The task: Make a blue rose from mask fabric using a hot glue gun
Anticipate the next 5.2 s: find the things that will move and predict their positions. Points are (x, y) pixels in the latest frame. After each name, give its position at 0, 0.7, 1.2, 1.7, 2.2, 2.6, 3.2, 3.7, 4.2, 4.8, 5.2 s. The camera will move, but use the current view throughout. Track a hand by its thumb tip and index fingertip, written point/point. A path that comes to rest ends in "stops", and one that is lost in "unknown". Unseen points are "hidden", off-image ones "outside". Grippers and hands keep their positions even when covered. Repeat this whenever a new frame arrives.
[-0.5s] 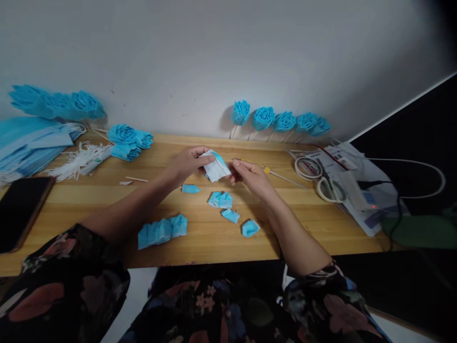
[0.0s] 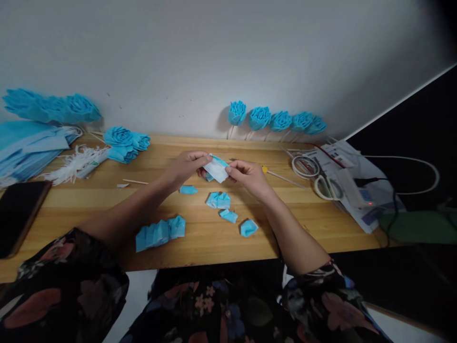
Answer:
blue and white mask fabric piece: (217, 169) (221, 171) (222, 171) (218, 174) (217, 178) (217, 175) (217, 175) (221, 172) (226, 168) stops
left hand: (216, 158)/(210, 168) (214, 166)/(212, 168) (217, 163)/(213, 152) (217, 168)/(214, 171) (217, 169)/(216, 171) (218, 167)/(217, 170) (221, 166)/(215, 169) (221, 166)/(215, 168) (216, 160)/(216, 156) (222, 172)/(217, 170) (223, 172)/(216, 172)
right hand: (222, 168)/(227, 174) (225, 170)/(228, 172) (228, 163)/(231, 166) (227, 165)/(224, 157) (223, 169)/(220, 172) (223, 171)/(219, 174) (225, 169)/(220, 166) (219, 169)/(218, 166) (225, 164)/(232, 171) (222, 166)/(230, 172) (221, 168)/(228, 173)

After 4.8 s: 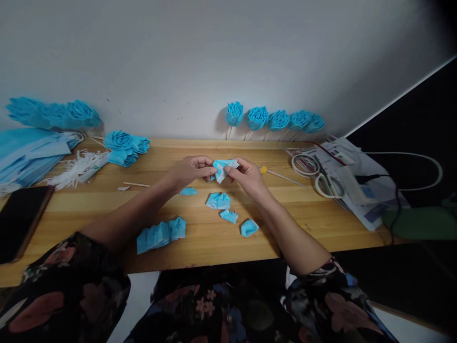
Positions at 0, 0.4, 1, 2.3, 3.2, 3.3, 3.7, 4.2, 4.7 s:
left hand: (220, 172)/(216, 171) (221, 173)/(215, 173) (221, 171)/(212, 172) (216, 159)/(213, 170) (221, 171)/(212, 175) (221, 173)/(213, 176) (221, 175)/(213, 177) (221, 172)/(211, 177) (219, 171)/(213, 173)

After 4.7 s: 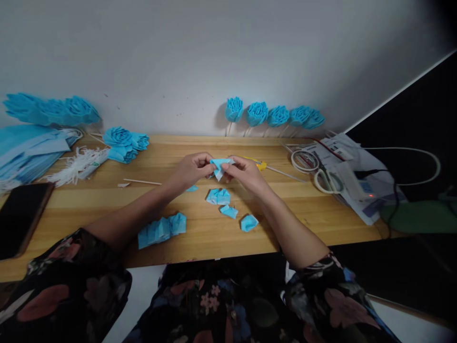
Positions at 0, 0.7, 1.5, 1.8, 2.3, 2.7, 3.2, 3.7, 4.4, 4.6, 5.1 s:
blue and white mask fabric piece: (220, 167) (223, 164) (221, 166) (219, 169) (210, 151) (210, 148) (209, 148) (211, 150) stops
yellow hot glue gun: (261, 166) (261, 166) (261, 166) (261, 166) (254, 168) (253, 159) (264, 144) (250, 155) stops
left hand: (219, 167)/(213, 169) (220, 165)/(214, 169) (217, 160)/(216, 163) (218, 171)/(213, 169) (210, 154)/(204, 155) (211, 152)/(204, 155) (212, 151)/(203, 155) (212, 154)/(206, 158) stops
right hand: (218, 165)/(223, 170) (220, 164)/(227, 170) (223, 167)/(230, 172) (222, 167)/(229, 174) (253, 171)/(260, 178) (257, 166)/(258, 166) (260, 153)/(256, 158) (248, 162)/(240, 167) (246, 161)/(239, 172) stops

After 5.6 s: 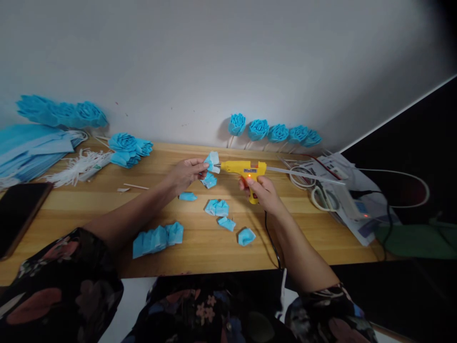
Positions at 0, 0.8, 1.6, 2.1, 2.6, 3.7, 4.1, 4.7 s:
blue and white mask fabric piece: (213, 163) (210, 159) (219, 163) (219, 164) (223, 169) (217, 166) stops
yellow hot glue gun: (248, 171) (252, 174) (258, 179) stops
left hand: (212, 166)/(207, 168) (211, 161)/(204, 165) (218, 167)/(212, 170) (219, 169)/(212, 172) (220, 172)/(216, 173) (216, 170)/(209, 173) (217, 171)/(213, 171) (217, 171)/(210, 175)
right hand: (245, 177)/(239, 189) (249, 171)/(248, 186) (213, 170)/(214, 153) (216, 169)/(216, 153) (220, 173)/(220, 157) (221, 171)/(223, 173) (221, 170)/(225, 166) (222, 170)/(223, 161)

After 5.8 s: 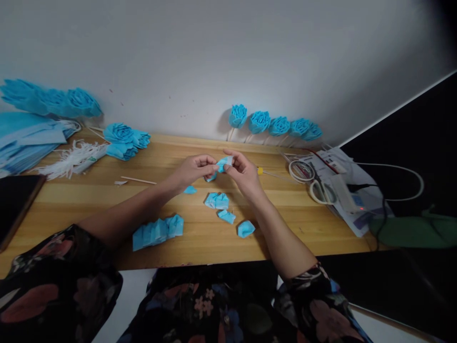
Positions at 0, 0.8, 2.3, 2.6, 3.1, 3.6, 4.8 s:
blue and white mask fabric piece: (224, 164) (223, 162) (215, 157) stops
yellow hot glue gun: (259, 171) (259, 171) (254, 170) (267, 157) (259, 157) (254, 164) (253, 165)
left hand: (222, 169)/(216, 169) (219, 164)/(215, 168) (214, 164)/(208, 165) stops
right hand: (222, 165)/(222, 151) (220, 166)/(220, 153) (254, 180)/(254, 176) (269, 164)/(265, 167) (259, 162)/(253, 165) (254, 166)/(246, 182) (250, 168)/(246, 185)

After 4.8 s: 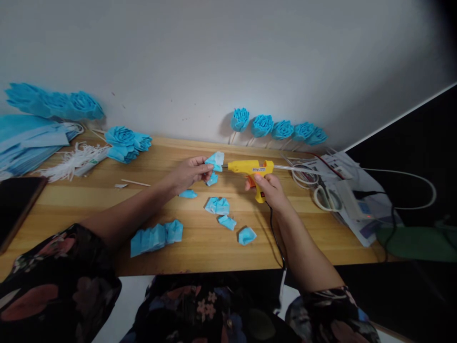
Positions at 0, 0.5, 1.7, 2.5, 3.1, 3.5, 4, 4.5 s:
blue and white mask fabric piece: (216, 162) (214, 159) (216, 160) (216, 162) (215, 160) (219, 162) (222, 169) (225, 174)
left hand: (216, 167)/(210, 169) (215, 164)/(208, 165) (216, 166)/(209, 168) (218, 167)/(210, 171) (217, 166)/(209, 168) (219, 170)/(211, 171) (222, 174)/(216, 174) (223, 178)/(219, 175)
right hand: (252, 174)/(248, 190) (262, 169)/(253, 181) (253, 174)/(248, 188) (252, 174)/(246, 185) (252, 169)/(258, 183) (261, 164)/(262, 174) (231, 167)/(228, 151) (231, 169)/(229, 158)

